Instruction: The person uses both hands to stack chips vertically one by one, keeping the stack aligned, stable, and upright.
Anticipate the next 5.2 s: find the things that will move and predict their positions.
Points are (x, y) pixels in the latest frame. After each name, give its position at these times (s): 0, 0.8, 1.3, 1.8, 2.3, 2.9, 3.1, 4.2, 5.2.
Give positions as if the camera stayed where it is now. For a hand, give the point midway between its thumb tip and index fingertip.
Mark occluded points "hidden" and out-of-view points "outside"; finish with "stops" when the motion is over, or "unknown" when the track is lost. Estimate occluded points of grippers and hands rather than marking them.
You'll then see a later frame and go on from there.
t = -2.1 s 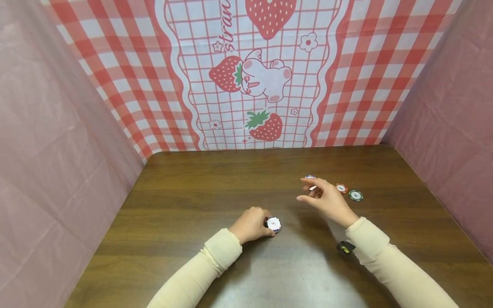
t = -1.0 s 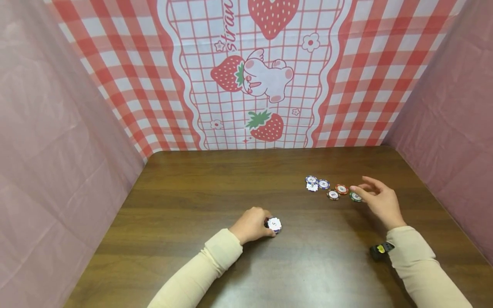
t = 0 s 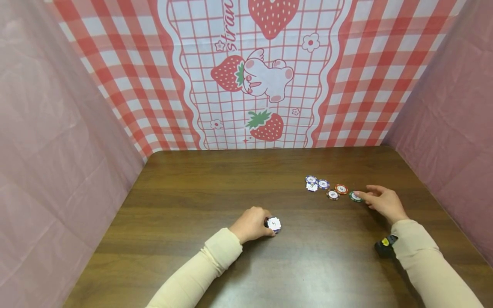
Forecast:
green poker chip: (356, 197) (356, 196) (356, 196) (356, 196) (355, 196) (353, 189) (352, 186) (326, 179) (292, 196)
right hand: (364, 189) (361, 196) (361, 196) (360, 197) (360, 196) (358, 191) (358, 187) (332, 182) (297, 198)

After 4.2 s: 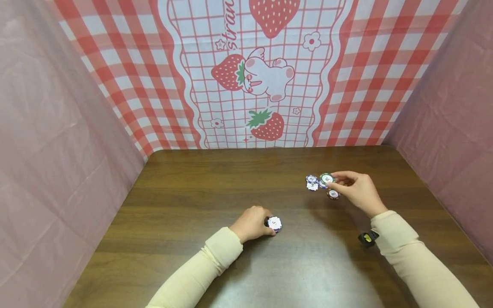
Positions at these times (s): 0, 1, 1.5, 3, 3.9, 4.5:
green poker chip: (327, 179) (292, 196) (284, 209) (278, 222) stops
right hand: (332, 181) (298, 197) (289, 209) (283, 223) stops

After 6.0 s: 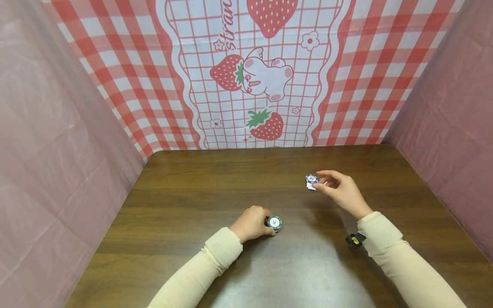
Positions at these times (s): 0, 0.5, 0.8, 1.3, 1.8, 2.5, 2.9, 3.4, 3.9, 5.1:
red poker chip: (341, 188) (341, 188) (341, 188) (341, 188) (341, 188) (341, 187) (341, 187) (341, 187) (341, 186) (319, 175)
right hand: (319, 180) (341, 174) (348, 174) (348, 179) (345, 182) (345, 186) (345, 187) (345, 187) (345, 185) (323, 176)

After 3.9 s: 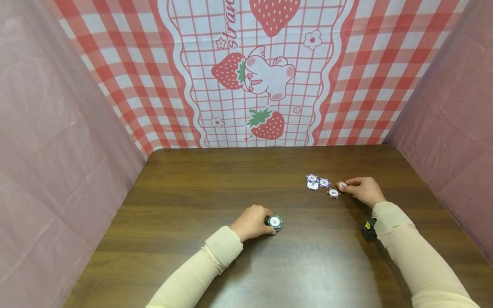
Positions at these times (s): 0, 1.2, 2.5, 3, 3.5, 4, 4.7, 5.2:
red poker chip: (342, 186) (320, 175) (286, 205) (283, 214) (281, 220) (278, 222) stops
right hand: (345, 185) (324, 176) (291, 206) (287, 215) (285, 220) (282, 222) stops

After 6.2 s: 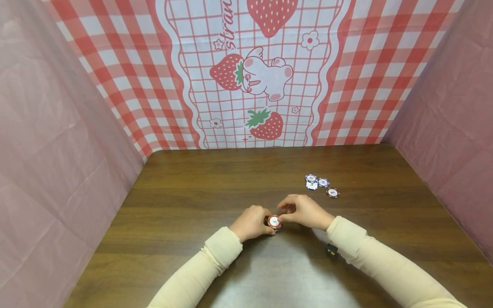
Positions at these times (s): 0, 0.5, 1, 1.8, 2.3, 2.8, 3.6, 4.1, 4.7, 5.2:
dark brown poker chip: (333, 193) (333, 193) (333, 193) (333, 193) (333, 193) (332, 192) (332, 192) (331, 193) (324, 184) (314, 180)
right hand: (282, 214) (295, 194) (317, 182) (336, 181) (336, 185) (335, 189) (335, 193) (334, 193) (329, 186) (320, 182)

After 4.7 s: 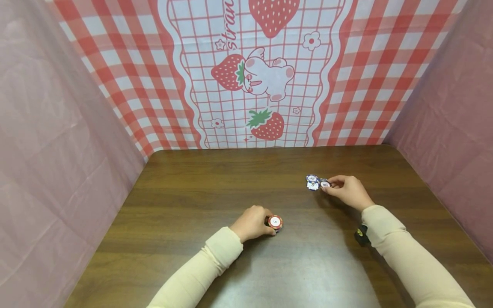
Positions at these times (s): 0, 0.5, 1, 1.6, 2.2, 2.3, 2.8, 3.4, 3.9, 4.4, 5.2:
dark brown poker chip: (325, 185) (315, 181) (304, 185) (289, 198) (282, 208) (281, 209) (279, 219) (277, 221) stops
right hand: (330, 187) (321, 183) (309, 187) (294, 199) (287, 209) (286, 211) (284, 218) (281, 222) (280, 222) (280, 222) (298, 191)

